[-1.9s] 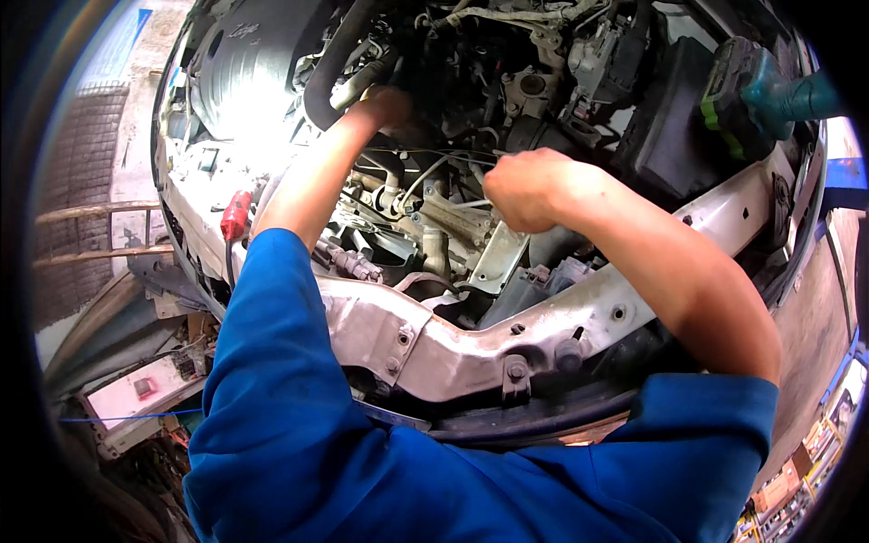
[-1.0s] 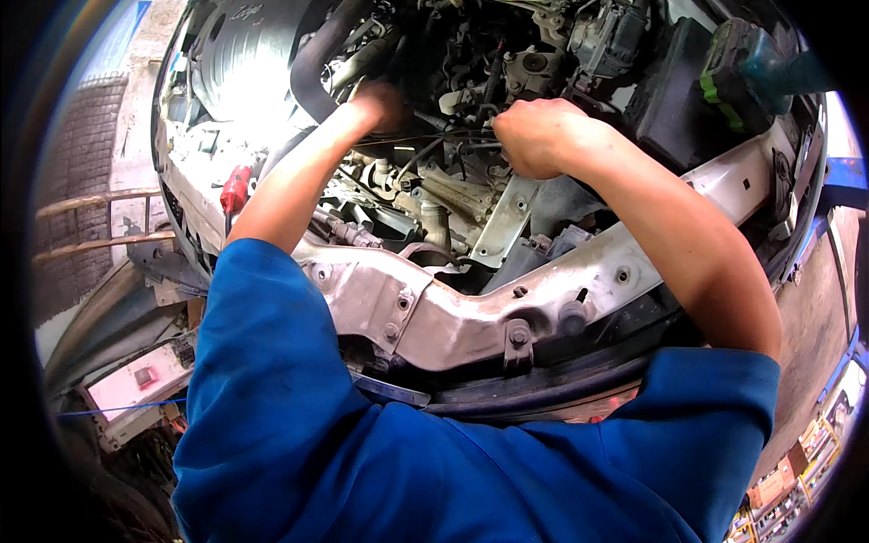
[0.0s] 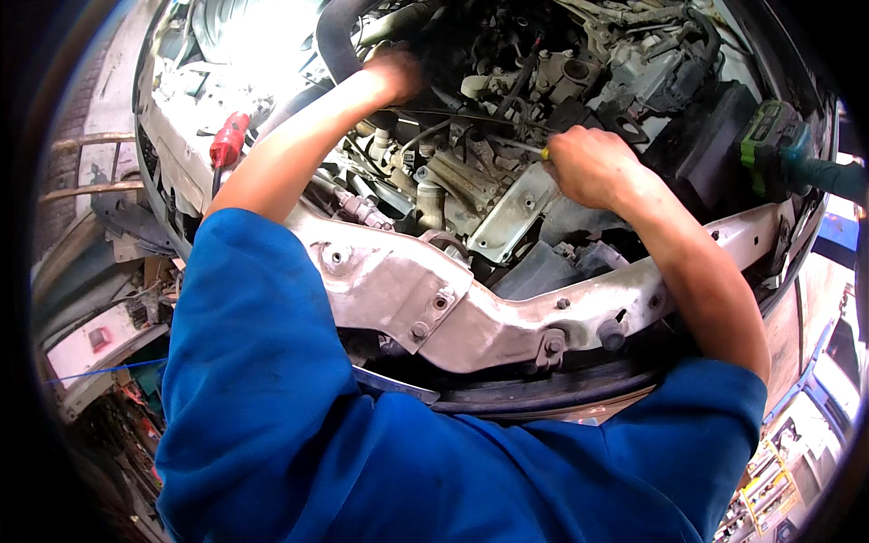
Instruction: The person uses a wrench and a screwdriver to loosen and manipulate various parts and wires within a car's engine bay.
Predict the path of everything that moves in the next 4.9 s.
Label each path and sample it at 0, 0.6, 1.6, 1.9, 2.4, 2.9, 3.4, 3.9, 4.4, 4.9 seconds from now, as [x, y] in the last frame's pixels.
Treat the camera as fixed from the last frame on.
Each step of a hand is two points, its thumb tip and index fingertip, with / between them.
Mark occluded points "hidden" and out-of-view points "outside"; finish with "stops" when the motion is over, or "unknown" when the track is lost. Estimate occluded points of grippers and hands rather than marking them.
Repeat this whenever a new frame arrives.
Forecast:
green and yellow screwdriver: [540, 152] [537, 157] [531, 165] [529, 165] [536, 169] [528, 136] [515, 175] [537, 193] [542, 183] [545, 186]
left hand: [422, 81]/[411, 78] [411, 103]/[410, 86] [408, 147]/[434, 131] [431, 141]/[449, 128] [459, 103]/[455, 99] [430, 109]/[424, 107] [425, 111]/[422, 110] [435, 108]/[430, 108] [444, 109]/[439, 107] [461, 162]/[469, 153]
right hand: [575, 169]/[573, 169] [567, 169]/[571, 171] [574, 184]/[566, 183] [580, 189]/[569, 189] [580, 193]/[568, 191] [568, 176]/[558, 170] [543, 187]/[544, 184] [567, 195]/[559, 193] [570, 193]/[575, 192] [577, 194]/[578, 194]

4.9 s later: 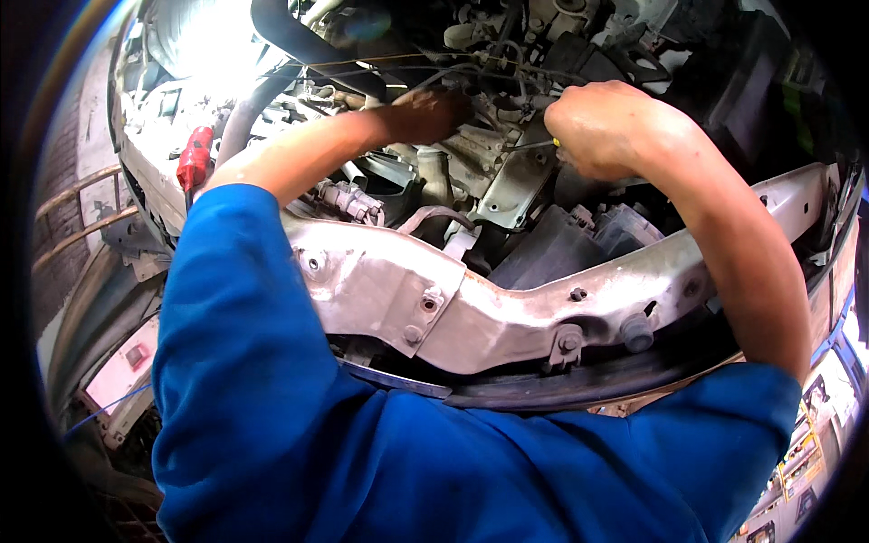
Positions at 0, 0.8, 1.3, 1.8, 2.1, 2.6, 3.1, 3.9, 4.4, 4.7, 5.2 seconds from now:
green and yellow screwdriver: [553, 141] [549, 132] [549, 135] [549, 136] [555, 124] [541, 141] [548, 144] [694, 218] [834, 329] hidden hidden
left hand: [460, 121]/[469, 110] [457, 130]/[450, 119] [407, 87]/[404, 67] [405, 53]/[399, 56] [409, 68]/[405, 70] [401, 77]/[396, 79] [418, 55]/[409, 58] [260, 337]/[265, 321] [554, 390]/[571, 372] [702, 350]/[725, 323] unknown
right hand: [591, 147]/[593, 147] [601, 143]/[583, 138] [594, 137]/[586, 137] [598, 141]/[584, 141] [594, 132]/[586, 130] [573, 144]/[572, 144] [585, 142]/[579, 144] [696, 265]/[718, 207] [822, 302]/[857, 295] unknown

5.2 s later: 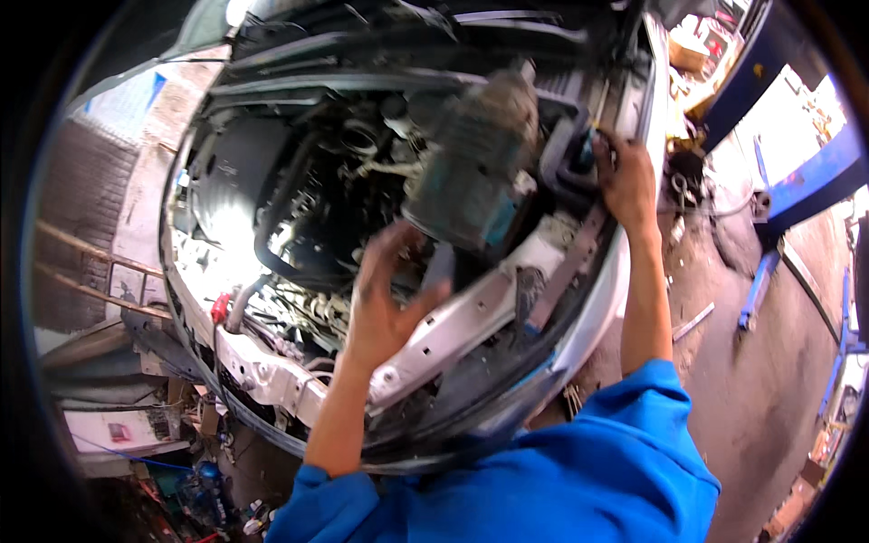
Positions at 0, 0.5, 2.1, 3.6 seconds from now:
teal cordless impact wrench: [478, 183] [465, 185] [482, 209] [537, 186]
left hand: [447, 285]/[414, 230] [457, 232]/[456, 155] [225, 223]/[218, 209] [354, 325]/[359, 319]
right hand: [602, 141]/[606, 130] [562, 201]/[562, 164] [469, 191]/[487, 146] [532, 172]/[529, 164]

